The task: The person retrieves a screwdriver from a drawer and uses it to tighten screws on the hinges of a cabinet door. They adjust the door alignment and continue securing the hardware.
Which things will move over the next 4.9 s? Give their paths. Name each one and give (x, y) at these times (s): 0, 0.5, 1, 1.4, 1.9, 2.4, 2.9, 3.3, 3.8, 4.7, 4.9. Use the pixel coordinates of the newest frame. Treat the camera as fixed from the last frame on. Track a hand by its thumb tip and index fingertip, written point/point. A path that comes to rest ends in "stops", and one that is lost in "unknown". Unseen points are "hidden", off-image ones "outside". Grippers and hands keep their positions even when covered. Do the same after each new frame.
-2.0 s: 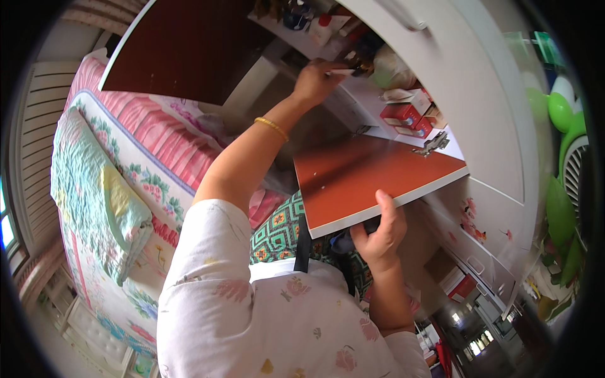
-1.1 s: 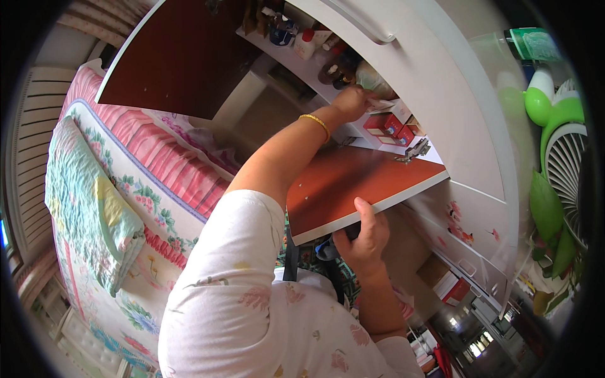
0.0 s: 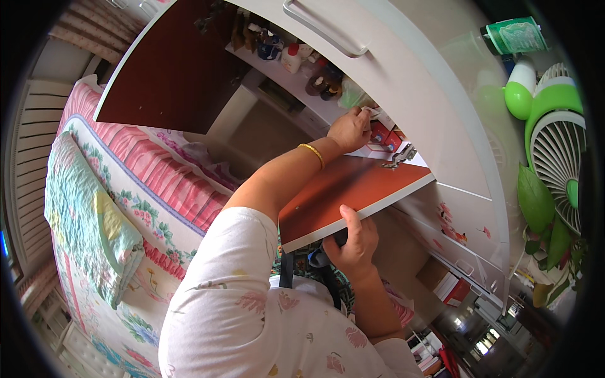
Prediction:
white cabinet door with red-brown inner face: (348, 196) (350, 195) (350, 193) (349, 193) (347, 192) (322, 201) (293, 207) (287, 206) (288, 203) (295, 193) (301, 190)
gray and blue cloth: (326, 250) (327, 250) (326, 251) (326, 252) (324, 253) (331, 249) (307, 254) (293, 260) (289, 259) (294, 252) (295, 251)
left hand: (367, 131)/(368, 116) (361, 118)/(364, 108) (361, 107)/(360, 106) (361, 120)/(355, 115) (358, 133)/(350, 123) (184, 189)/(177, 182) (181, 198)/(170, 187) stops
right hand: (334, 231)/(344, 207) (334, 231)/(345, 206) (333, 232)/(342, 208) (333, 232)/(343, 206) (332, 231)/(348, 204) (342, 222)/(361, 197) (318, 244)/(334, 203) (303, 252)/(326, 221) (298, 246)/(312, 212) (305, 235)/(321, 192) (302, 232)/(322, 186)

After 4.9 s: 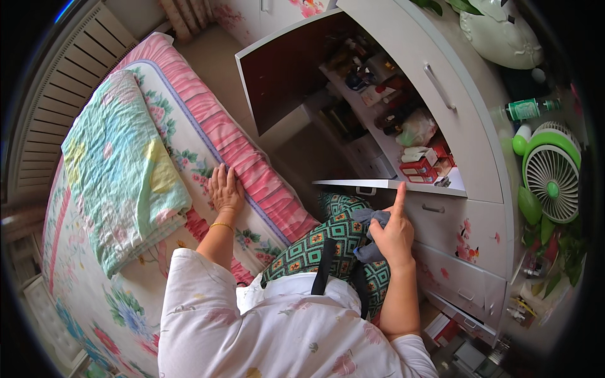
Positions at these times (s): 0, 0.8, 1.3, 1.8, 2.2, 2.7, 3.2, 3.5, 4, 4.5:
white cabinet door with red-brown inner face: (388, 186) (399, 174) (400, 186) (401, 195) (400, 194) (399, 195) (395, 188) (388, 186) (383, 187) (388, 200)
white cabinet door with dark red inner face: (284, 72) (284, 72) (284, 72) (287, 73) (305, 81) (318, 83) (314, 86) (306, 80) (279, 70) (278, 68)
gray and blue cloth: (371, 236) (371, 211) (365, 231) (369, 251) (369, 249) (369, 250) (369, 238) (367, 236) (370, 234) (368, 259)
left hand: (238, 182)/(232, 167) (234, 182)/(229, 168) (249, 141)/(241, 127) (251, 53)/(244, 51) (299, 79)/(289, 73) (328, 89)/(326, 78) (314, 84)/(313, 74) (297, 78)/(300, 69) (243, 43)/(252, 37) (233, 38)/(248, 33)
right hand: (377, 222)/(406, 184) (376, 196)/(404, 156) (368, 221)/(398, 181) (369, 234)/(399, 195) (369, 232)/(400, 193) (369, 231)/(401, 194) (372, 219)/(402, 181) (373, 222)/(403, 184) (378, 221)/(412, 185) (378, 252)/(411, 217)

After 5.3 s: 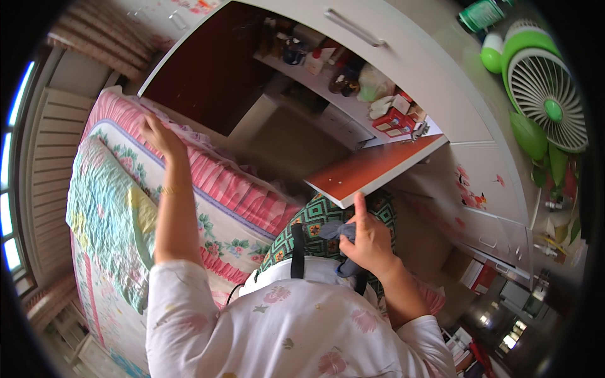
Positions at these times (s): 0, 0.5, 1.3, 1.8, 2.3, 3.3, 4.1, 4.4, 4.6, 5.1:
white cabinet door with red-brown inner face: (373, 170) (375, 157) (397, 165) stops
white cabinet door with silver handle: hidden hidden (457, 212) (451, 214) (454, 220) (446, 214) (462, 234) (462, 239) (461, 239) (466, 230)
white cabinet door with orange-red inner face: hidden hidden (501, 268) (501, 268) (501, 268) (501, 268) (504, 270) (499, 291) (495, 292) (502, 296)
gray and blue cloth: (342, 244) (381, 244) (473, 243) (452, 255) (449, 254) (539, 250) stops
left hand: (155, 111)/(161, 109) (321, 182)/(326, 165) (452, 220)/(470, 210) (478, 264)/(492, 261) (476, 262)/(492, 256) (471, 262)/(480, 255) (498, 274)/(500, 268) (499, 272)/(501, 267) (498, 272)/(500, 267) (493, 287)/(494, 280)
right hand: (346, 237)/(362, 193) (385, 235)/(389, 205) (480, 244)/(481, 240) (459, 252)/(466, 252) (457, 249)/(461, 250) (536, 244)/(541, 248) (487, 271)/(489, 269) (478, 300)/(478, 300) (476, 306)/(473, 306) (481, 312)/(479, 311)

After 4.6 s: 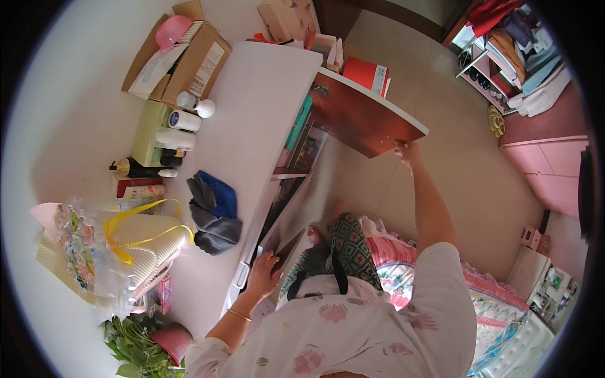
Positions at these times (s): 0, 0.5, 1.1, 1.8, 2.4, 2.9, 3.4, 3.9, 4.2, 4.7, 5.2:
white cabinet door with silver handle: (279, 260) (264, 278) (264, 278) (264, 278) (264, 278) (264, 278) hidden hidden hidden hidden hidden
left hand: (280, 271)/(277, 258) (317, 234)/(309, 225) (343, 244)/(336, 244) (406, 270)/(403, 271) (398, 285)/(395, 284) (400, 212)/(396, 214) (416, 67)/(409, 70) outside outside outside outside
right hand: (394, 142)/(396, 142) (404, 134)/(405, 129) (409, 129)/(413, 126) (355, 201)/(355, 197) (350, 206)/(331, 189) (473, 127)/(469, 121) (472, 62)/(470, 63) (478, 67)/(479, 71) outside/(451, 2) outside outside

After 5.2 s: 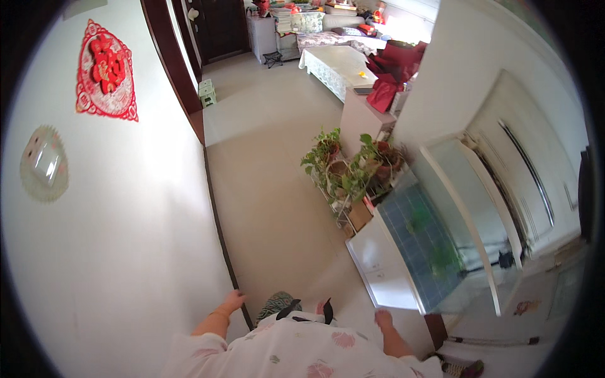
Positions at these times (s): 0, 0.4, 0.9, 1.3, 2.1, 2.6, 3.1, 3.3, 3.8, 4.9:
left hand: (236, 301)/(234, 300) (207, 257)/(207, 262) (234, 146)/(233, 148) (234, 115)/(233, 117) (313, 89)/(313, 91) (320, 97)/(321, 98) stops
right hand: (364, 315)/(365, 317) (297, 210)/(297, 208) (309, 155)/(311, 159) (304, 115)/(306, 118) (337, 112)/(336, 113) (352, 110)/(349, 115) (360, 128)/(361, 133) (363, 143)/(364, 148) (356, 135)/(359, 139) (354, 132)/(355, 134)

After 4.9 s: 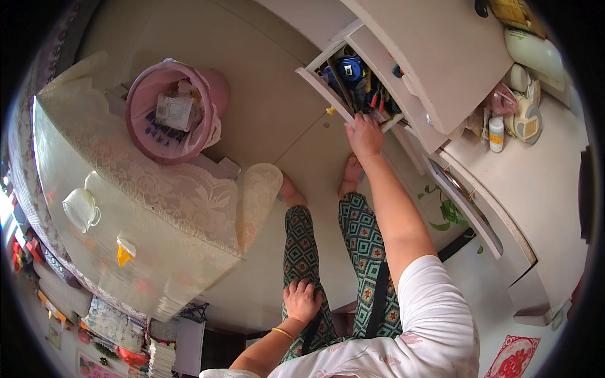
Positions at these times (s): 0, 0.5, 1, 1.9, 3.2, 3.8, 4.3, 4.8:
white tool drawer with yellow knob: (350, 90) (342, 95) (339, 98) (341, 106) (337, 104) (336, 106) (353, 127) (353, 127)
yellow and black screwdriver: hidden hidden hidden hidden (378, 60) (379, 97) (392, 285) (442, 320)
right hand: (347, 125)/(357, 120) (336, 136)/(344, 132) (327, 147)/(333, 142) (376, 122)/(389, 108) (371, 70)/(378, 71) (380, 101)/(379, 96) (399, 291)/(391, 279) (434, 327)/(434, 326)

